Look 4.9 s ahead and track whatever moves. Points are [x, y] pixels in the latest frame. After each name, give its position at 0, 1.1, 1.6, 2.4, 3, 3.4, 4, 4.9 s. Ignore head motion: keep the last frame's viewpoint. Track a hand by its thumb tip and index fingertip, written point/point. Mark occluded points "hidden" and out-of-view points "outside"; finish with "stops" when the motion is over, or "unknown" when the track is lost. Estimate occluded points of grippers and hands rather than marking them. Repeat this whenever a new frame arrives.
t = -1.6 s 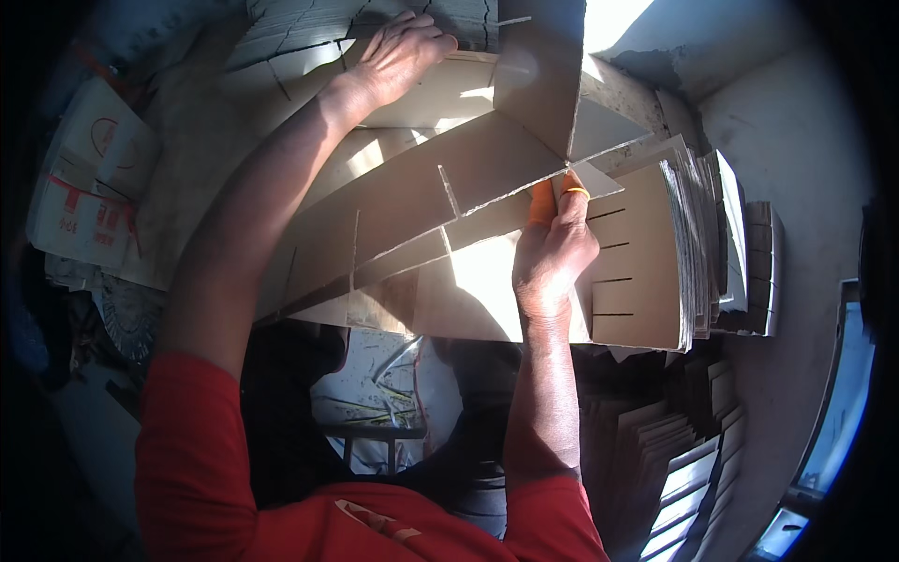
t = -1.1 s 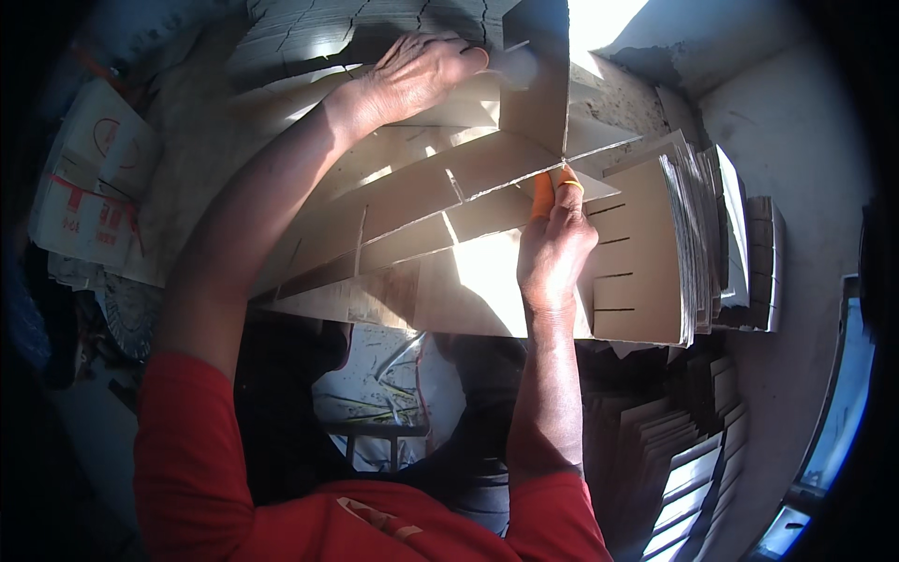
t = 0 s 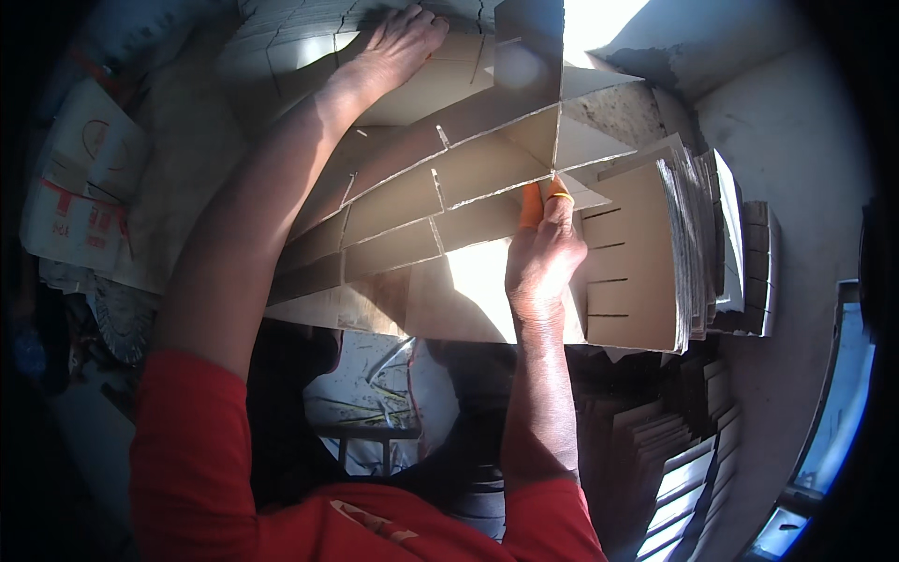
short slotted cardboard divider: [531, 84] [519, 92] [527, 127] [551, 230] [543, 238] [527, 317] stops
long slotted cardboard strip: [428, 242] [425, 254] [434, 253] [411, 271] [408, 269] [403, 269] [408, 265] [424, 257]
long slotted cardboard strip: [424, 194] [422, 207] [431, 209] [415, 223] [406, 230] [399, 218] [337, 223] [337, 223]
long slotted cardboard strip: [424, 143] [417, 161] [424, 174] [401, 177] [391, 176] [351, 162] stops
long slotted cardboard strip: [400, 84] [410, 92] [418, 112] [384, 131] [367, 138] [311, 128] stops
short slotted cardboard divider: hidden hidden hidden [634, 249] [657, 240] [728, 217] [560, 180] [539, 162]
left hand: [420, 49]/[430, 32] [423, 52]/[442, 46] [451, 78]/[467, 73] [302, 185]/[296, 174] [330, 213]/[328, 179] [323, 202]/[331, 163] [372, 276]/[370, 260] [387, 259]/[384, 248]
right hand: [553, 195]/[537, 176] [543, 208]/[549, 187] [546, 224]/[547, 225] [662, 302]/[692, 289] [688, 289]/[694, 303] [744, 286]/[739, 285] [643, 245]/[680, 175] [605, 224]/[639, 153]

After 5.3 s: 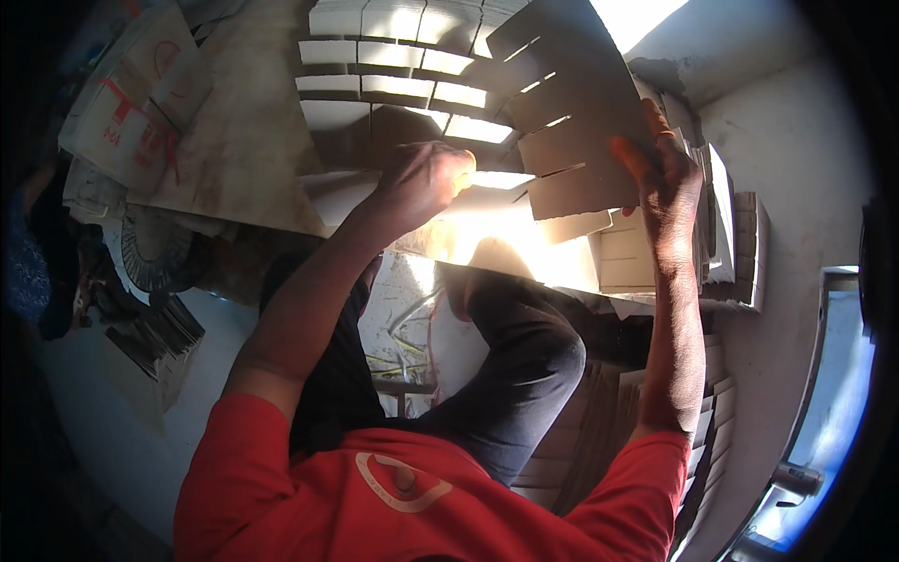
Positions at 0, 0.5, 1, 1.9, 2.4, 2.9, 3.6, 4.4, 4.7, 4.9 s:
short slotted cardboard divider: [576, 226] [576, 226] [576, 226] [588, 164] [577, 143] stops
long slotted cardboard strip: [485, 187] [486, 181] [477, 191] [466, 192] [442, 192] [445, 185] [447, 176] [442, 185] [451, 181] [451, 181]
long slotted cardboard strip: [447, 129] [447, 129] [447, 129] [465, 150] [429, 137] stops
long slotted cardboard strip: [438, 93] [438, 93] [438, 93] [459, 109] [333, 91] stops
long slotted cardboard strip: [428, 59] [428, 59] [428, 59] [453, 79] [275, 72] stops
short slotted cardboard divider: [579, 112] [525, 117] [516, 149] [527, 165] [497, 209] stops
short slotted cardboard divider: hidden hidden [640, 218] [716, 142] [518, 110] [496, 109] [450, 113] [444, 144] [451, 207] [451, 207]
left hand: [462, 178]/[460, 173] [465, 174]/[458, 174] [463, 178]/[459, 171] [411, 191]/[412, 157] [411, 183]/[415, 169] [415, 178]/[420, 164] [419, 173]/[426, 160] [419, 173]/[424, 158] [412, 173]/[408, 140] [379, 165]/[372, 134]
right hand: [620, 145]/[642, 102] [565, 168]/[574, 111] [538, 208]/[545, 155] [721, 199]/[735, 194] [589, 128]/[609, 73] [555, 130]/[570, 73] [494, 150]/[496, 81] [464, 181]/[466, 127] [634, 181]/[652, 158] [667, 235]/[689, 224]

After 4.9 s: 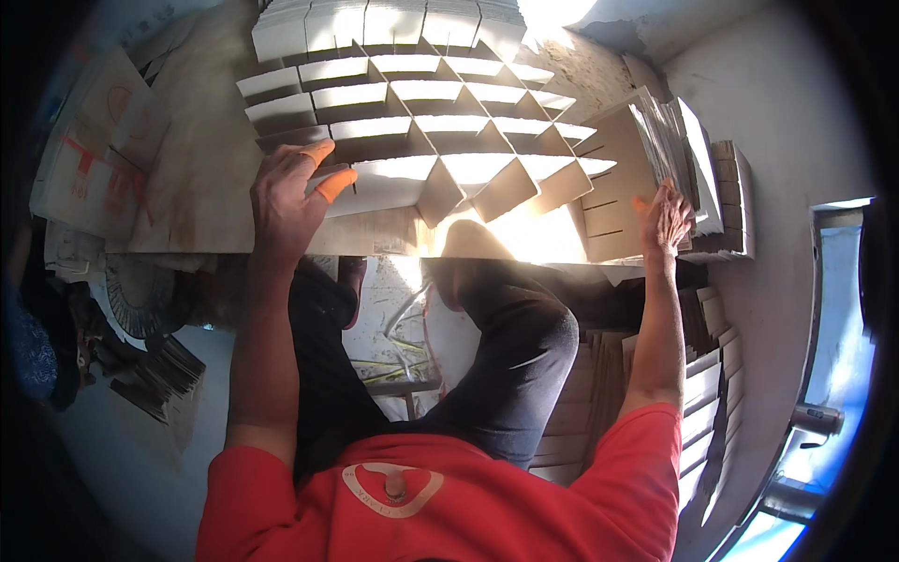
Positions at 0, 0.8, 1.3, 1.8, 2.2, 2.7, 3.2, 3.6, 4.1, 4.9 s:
long slotted cardboard strip: [421, 177] [393, 182] [366, 187] [362, 185] [366, 184] [364, 178] [359, 179] [362, 190] [412, 183] hidden
short slotted cardboard divider: [618, 183] [642, 42] [381, 57] [369, 71] [369, 79] [351, 101] [344, 113] [352, 148] [365, 160] hidden
left hand: [341, 175]/[328, 145] [329, 182]/[322, 157] [327, 181]/[326, 165] [330, 175]/[329, 164] [330, 175]/[328, 163] [331, 173]/[332, 160] [331, 171]/[329, 161] [333, 176]/[329, 163] [347, 168]/[342, 97] [166, 212]/[156, 192]
right hand: [647, 196]/[668, 183] [685, 105]/[711, 80] [440, 42]/outside [397, 53]/outside [390, 65]/[392, 12] [352, 102]/[340, 62] [359, 135]/[359, 107] [387, 179]/[372, 156] [467, 86]/[501, 67] [630, 164]/[638, 133]

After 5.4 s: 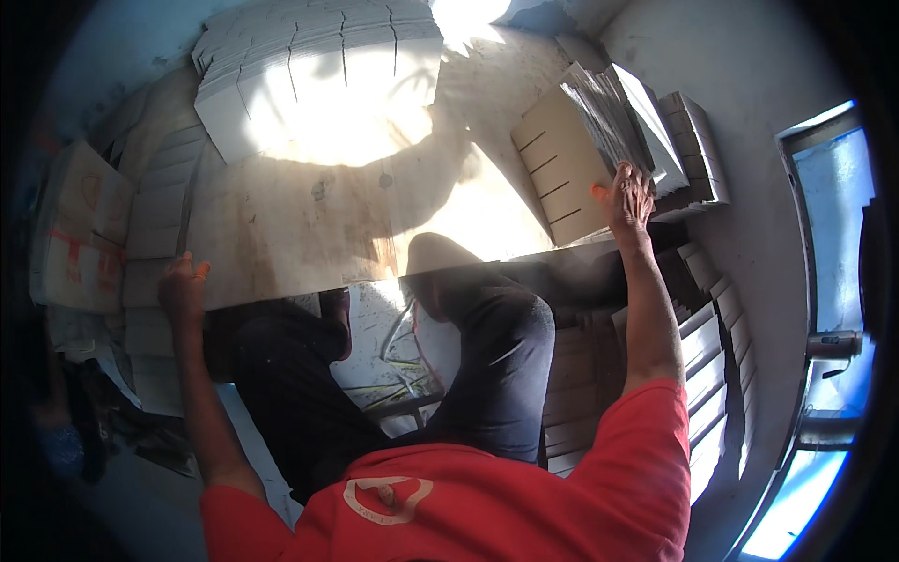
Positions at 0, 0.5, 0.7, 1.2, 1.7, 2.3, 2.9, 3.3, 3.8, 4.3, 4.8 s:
short slotted cardboard divider: [565, 166] [570, 135] [576, 57] [486, 75] [481, 63] [457, 69] [458, 49] [449, 42] [436, 49] [432, 57] [434, 37]
long slotted cardboard strip: hidden hidden [318, 93] [364, 86] [318, 111] [336, 129] [386, 151] [382, 160] [377, 168] [382, 184] [390, 181]
long slotted cardboard strip: hidden hidden hidden hidden hidden hidden [303, 92] [317, 91] [323, 110] [330, 116] [369, 125]
left hand: [200, 266]/[184, 256] [253, 207]/[242, 191] [285, 138]/[280, 118] [349, 61]/[356, 44] [353, 94]/[358, 93] [398, 118]/[390, 119] [404, 102]/[389, 74] [350, 60]/[357, 47] [376, 86]/[380, 82] [414, 119]/[407, 108] [346, 61]/[352, 45]
right hand: [595, 187]/[622, 167] [613, 164]/[630, 161] [604, 116]/[619, 109] [503, 107]/[528, 78] [508, 98]/[527, 64] [485, 106]/[498, 66] [478, 112]/[491, 87] [486, 107]/[482, 86] [467, 121]/[476, 80] [458, 131]/[473, 88] [462, 119]/[473, 78]

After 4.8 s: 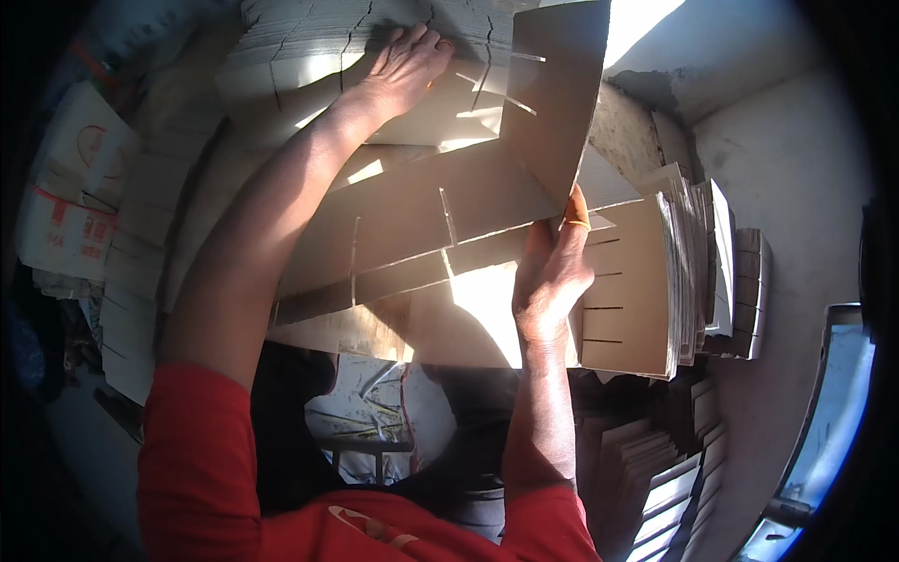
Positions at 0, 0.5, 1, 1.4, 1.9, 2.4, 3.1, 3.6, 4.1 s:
short slotted cardboard divider: [555, 101] [551, 101] [547, 101] [542, 108] [543, 114] [523, 113] stops
long slotted cardboard strip: [428, 271] [422, 281] [425, 275] [426, 274] [427, 273] [420, 276] [416, 274] [417, 274] [416, 285]
long slotted cardboard strip: [424, 208] [417, 218] [422, 218] [422, 221] [425, 220] [415, 224] [410, 222] [415, 228] [414, 230]
long slotted cardboard strip: [358, 91] [366, 101] [377, 103] [384, 122] [388, 130] [384, 133] [384, 140] [388, 139] [393, 146]
left hand: [422, 72]/[435, 54] [421, 74]/[433, 66] [434, 87]/[443, 83] [443, 99]/[453, 95] [446, 123]/[461, 118] [439, 132]/[453, 126] [438, 132]/[445, 126] [434, 141]/[449, 137] [429, 131]/[451, 125]
right hand: [544, 219]/[581, 178] [539, 222]/[577, 180] [540, 224]/[580, 177] [539, 222]/[583, 177] [539, 223]/[570, 181] [526, 228]/[555, 182] stops

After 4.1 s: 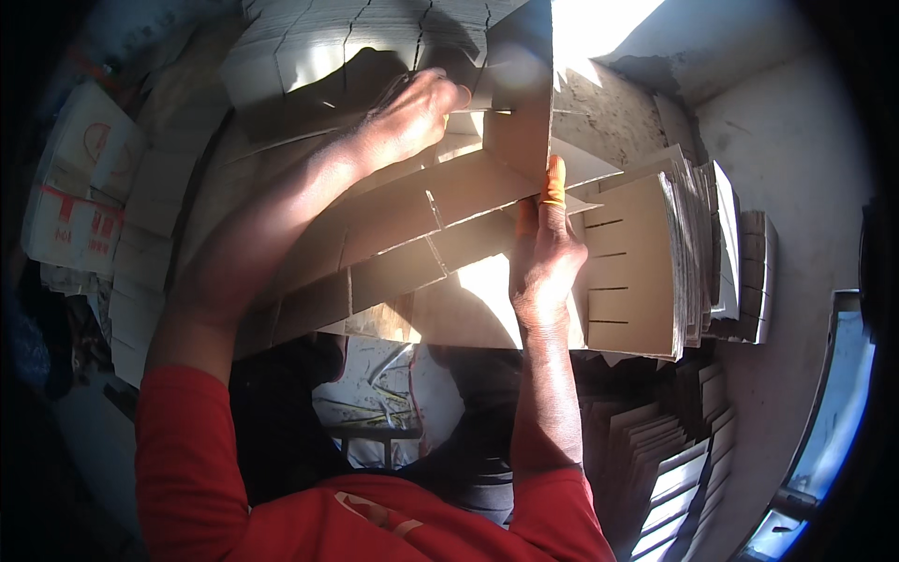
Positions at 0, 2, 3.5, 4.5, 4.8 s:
short slotted cardboard divider: [518, 96] [536, 92] [504, 94] [526, 101] [538, 93]
long slotted cardboard strip: [419, 264] [422, 294] [406, 272] [418, 271] [431, 274]
long slotted cardboard strip: [414, 208] [411, 248] [404, 233] [416, 229] [427, 235]
long slotted cardboard strip: [393, 129] [393, 173] [376, 151] [418, 180] [429, 179]
long slotted cardboard strip: hidden hidden [337, 73] [373, 94] [386, 88]
left hand: [429, 115]/[450, 109] [468, 95]/[476, 64] [419, 169]/[450, 120] [440, 74]/[441, 34] [429, 58]/[447, 37]
right hand: [523, 206]/[555, 157] [540, 214]/[559, 188] [535, 203]/[524, 181] [530, 223]/[543, 199] [539, 230]/[563, 192]

